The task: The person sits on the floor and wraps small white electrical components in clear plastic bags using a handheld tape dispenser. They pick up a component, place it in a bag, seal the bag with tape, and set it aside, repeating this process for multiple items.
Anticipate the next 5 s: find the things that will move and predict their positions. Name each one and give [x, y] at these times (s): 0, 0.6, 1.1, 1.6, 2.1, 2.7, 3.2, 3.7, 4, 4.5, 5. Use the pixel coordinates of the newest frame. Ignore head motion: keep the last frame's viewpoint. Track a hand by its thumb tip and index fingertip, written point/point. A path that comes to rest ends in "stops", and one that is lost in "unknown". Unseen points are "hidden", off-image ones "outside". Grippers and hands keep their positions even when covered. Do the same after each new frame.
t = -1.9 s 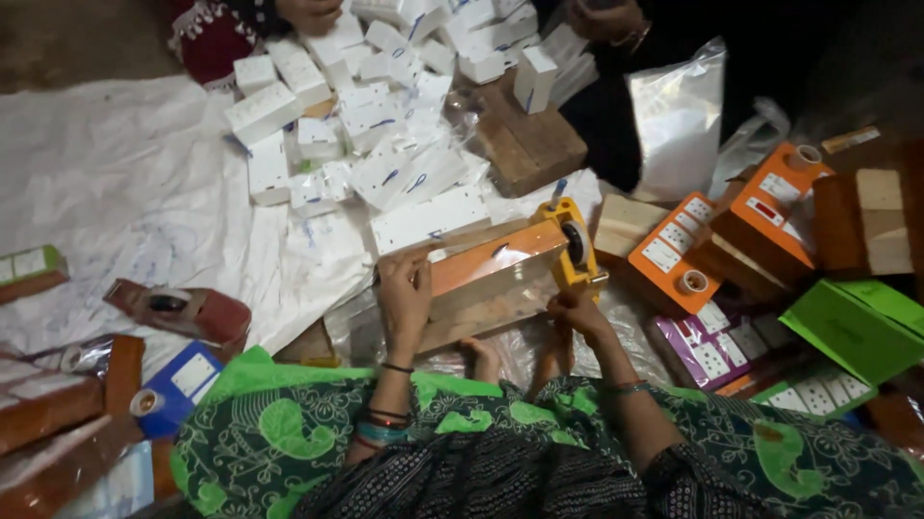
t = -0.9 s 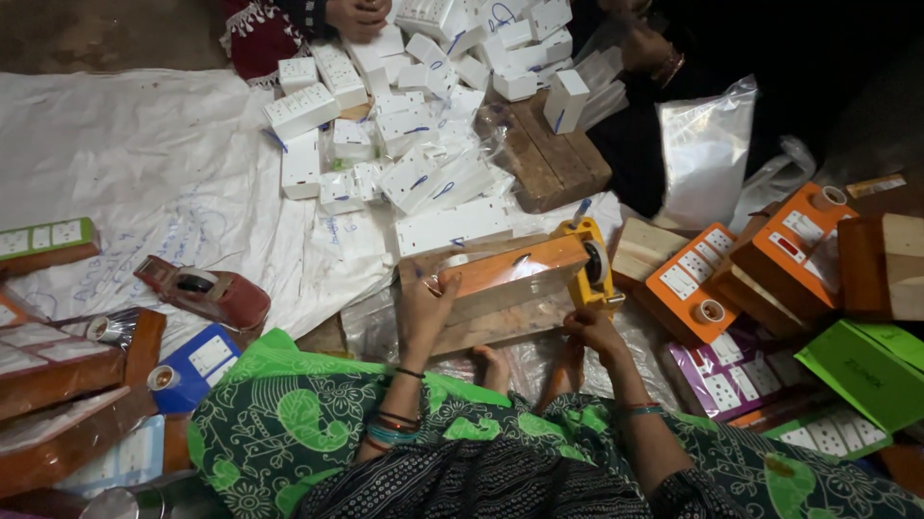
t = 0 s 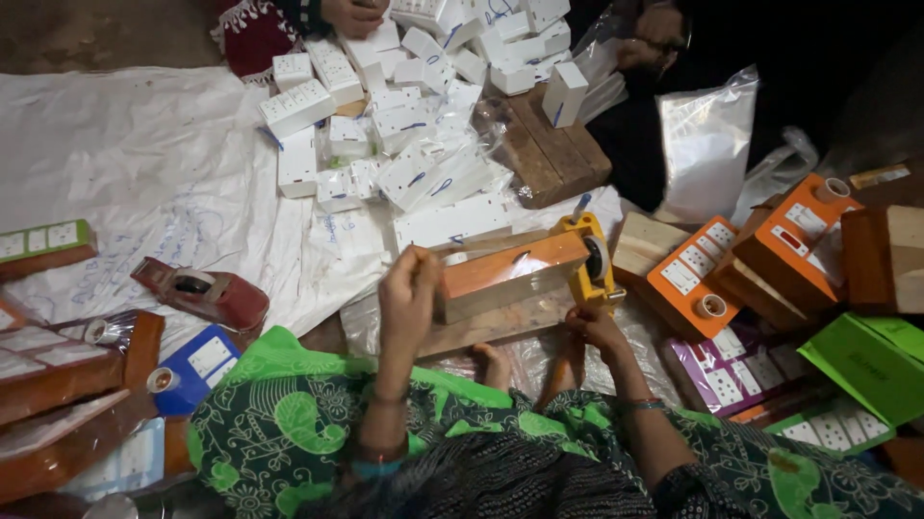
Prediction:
left hand: [436, 260]/[440, 266] outside [584, 422]/[604, 371] [531, 279]/[520, 249] [535, 278]/[524, 256] [537, 276]/[526, 239] [537, 280]/[530, 231] [533, 278]/[535, 254] [527, 286]/[536, 250] [540, 283]/[539, 241] [531, 285]/[539, 241]
right hand: [564, 317]/[564, 317] [639, 281]/[640, 278] [599, 278]/[605, 269] [620, 320]/[617, 318] [601, 314]/[598, 312] [600, 311]/[597, 305] [552, 258]/[546, 257] [544, 279]/[563, 267] [542, 280]/[564, 272] [598, 283]/[602, 281] [556, 280]/[547, 290]

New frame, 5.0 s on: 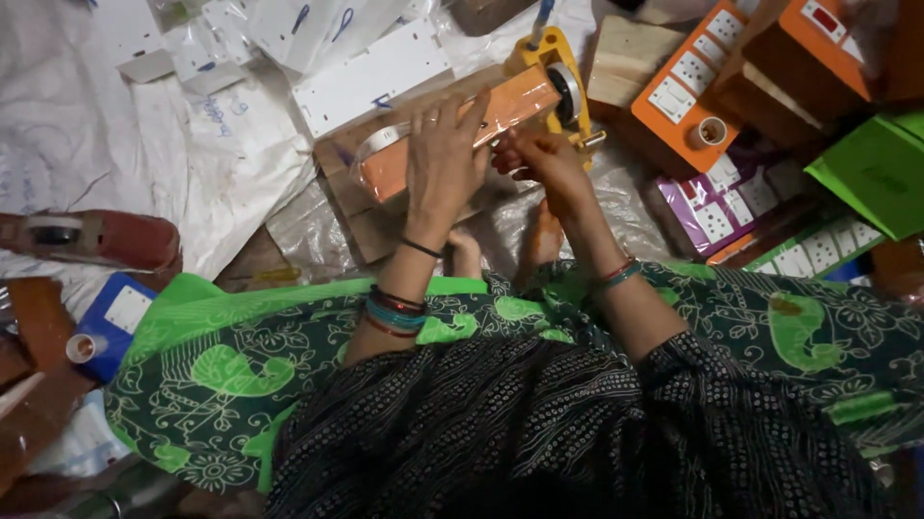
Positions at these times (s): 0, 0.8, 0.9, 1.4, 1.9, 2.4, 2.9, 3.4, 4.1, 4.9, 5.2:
orange wooden switchboard box in clear plastic: [462, 141] [463, 131] [464, 132] [474, 122] [487, 109] [501, 111] stops
left hand: [483, 149]/[485, 86] [510, 128]/[488, 79] [507, 131]/[488, 82] [463, 157]/[437, 61] [476, 157]/[404, 74] [489, 157]/[417, 83] [487, 157]/[417, 85] [484, 150]/[429, 85] [484, 139]/[488, 102] [471, 176]/[433, 102] [469, 170]/[455, 112]
right hand: [514, 135]/[505, 148] [500, 135]/[496, 134] [502, 136]/[499, 137] [598, 93]/[602, 88] [584, 106]/[586, 95] [605, 150]/[604, 150] [567, 150]/[564, 148] [494, 110]/[501, 98] [499, 131]/[510, 122] [604, 115]/[600, 106] [583, 108]/[581, 97]

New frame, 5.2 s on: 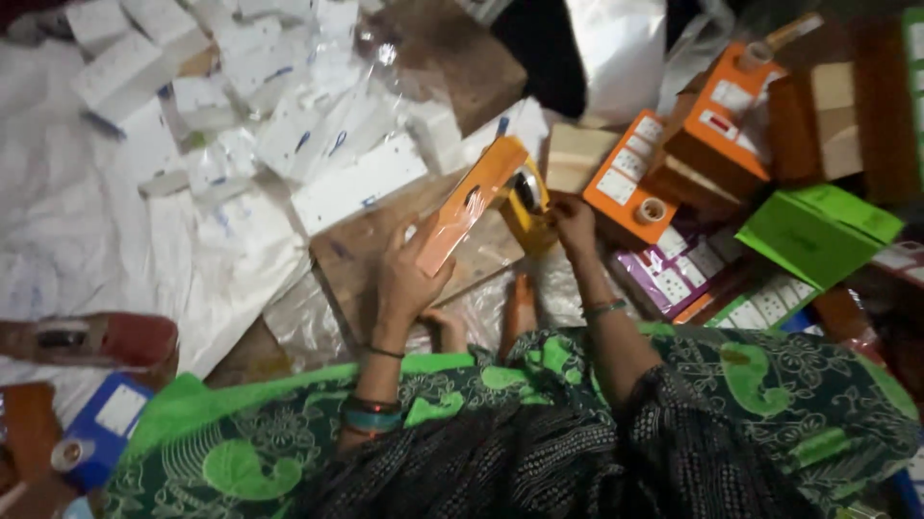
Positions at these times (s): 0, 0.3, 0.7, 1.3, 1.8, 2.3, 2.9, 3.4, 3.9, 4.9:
left hand: [451, 260]/[435, 213] [451, 264]/[438, 219] [456, 257]/[408, 204] [459, 257]/[409, 204] [460, 258]/[401, 221] [439, 251]/[429, 232] [456, 254]/[454, 233] [452, 257]/[447, 226] [455, 263]/[401, 225] [442, 218]/[420, 174]
right hand: [545, 200]/[542, 191] [564, 216]/[562, 215] [557, 235]/[554, 234] [547, 234]/[544, 234] [470, 241]/[469, 226] [479, 256]/[490, 240] [471, 238]/[484, 221] [462, 233]/[474, 229] [472, 252]/[478, 250] [486, 257]/[486, 257]

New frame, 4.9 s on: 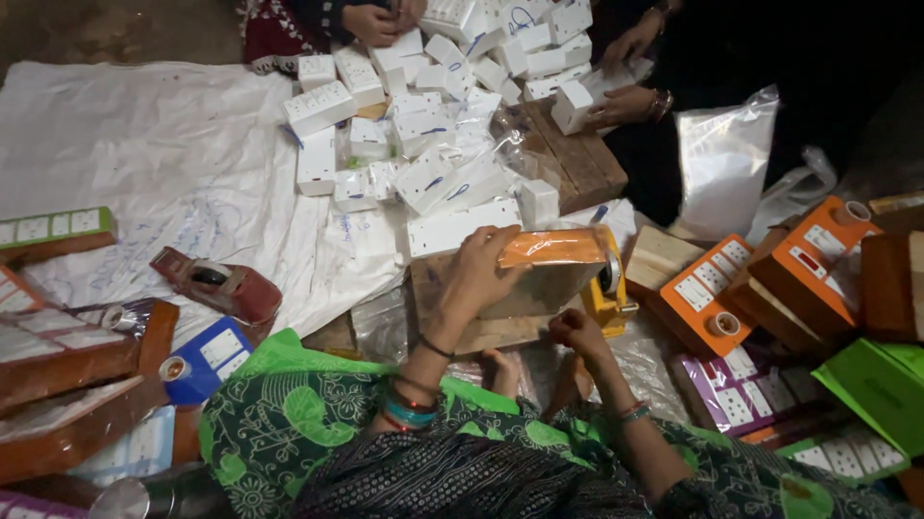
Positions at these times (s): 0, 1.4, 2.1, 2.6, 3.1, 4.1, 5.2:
orange wooden switchboard box in clear plastic: [546, 268] [554, 270] [545, 269] [546, 265] [546, 265] [551, 246] [558, 263]
left hand: [526, 266]/[520, 225] [530, 260]/[524, 242] [524, 263]/[470, 220] outside [498, 249]/[458, 201] [532, 254]/[464, 222] [531, 258]/[538, 239]
right hand: [548, 321]/[548, 322] [560, 329]/[558, 334] [570, 316]/[567, 322] [641, 286]/[646, 286] [611, 260]/[612, 263] [618, 242]/[617, 241] [550, 255]/[566, 236]

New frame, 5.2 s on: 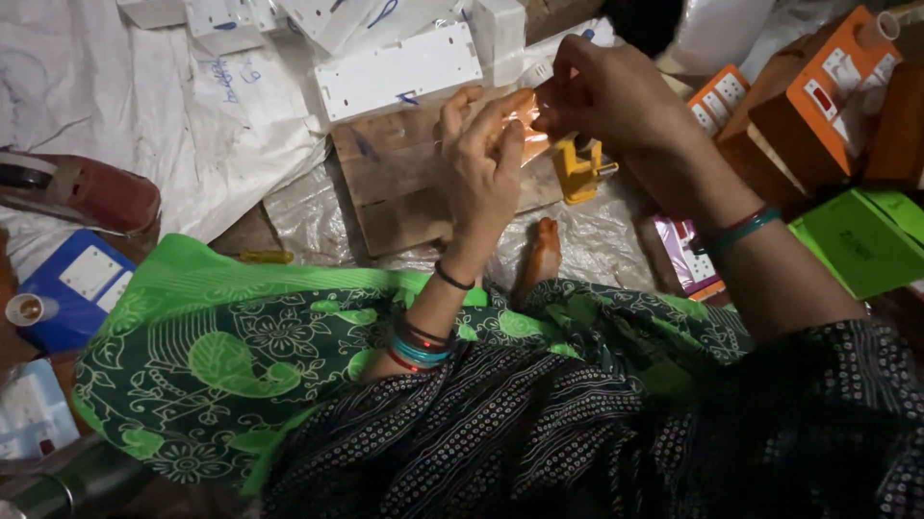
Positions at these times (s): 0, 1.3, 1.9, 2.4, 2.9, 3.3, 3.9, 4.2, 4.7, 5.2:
left hand: [513, 123]/[523, 93] [472, 139]/[417, 97] [520, 168]/[503, 117] [521, 157]/[511, 112] [514, 147]/[516, 111] [512, 152]/[514, 113] [502, 158]/[456, 101] [505, 158]/[439, 89] [515, 155]/[508, 109] [532, 164]/[517, 114]
right hand: [537, 115]/[558, 85] [517, 155]/[512, 107] [532, 158]/[523, 136] [625, 125]/[628, 121] [605, 123]/[599, 125] [601, 170]/[597, 173] [647, 129]/[655, 130] [516, 134]/[513, 111] [536, 123]/[556, 63] [618, 126]/[635, 109]

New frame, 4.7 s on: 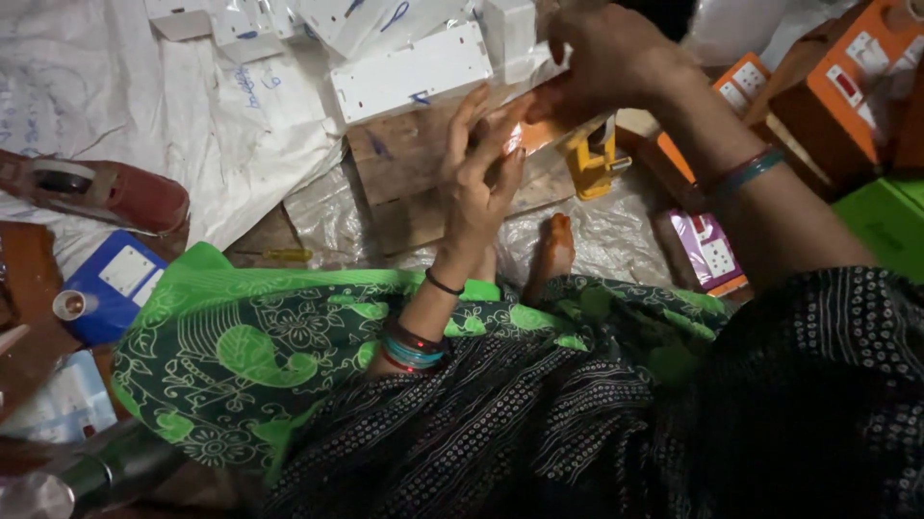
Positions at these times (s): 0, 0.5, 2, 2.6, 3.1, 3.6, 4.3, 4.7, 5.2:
orange wooden switchboard box in clear plastic: [549, 118] [561, 107] [517, 151] [516, 156] [570, 143] [561, 146] [550, 150] [558, 148] [547, 151]
left hand: [520, 148]/[511, 102] [538, 156]/[521, 107] [477, 106]/[478, 79] [488, 110]/[483, 100] [534, 200]/[515, 104] [535, 203]/[508, 115] [529, 201]/[502, 114] [492, 144]/[507, 128] [498, 134]/[463, 66]
right hand: [541, 116]/[560, 56] [623, 116]/[640, 98] [486, 98]/[481, 73] [492, 78]/[484, 65] [674, 59]/[669, 48] [610, 141]/[617, 133] [599, 194]/[599, 199] [663, 124]/[669, 127] [501, 95]/[510, 90]

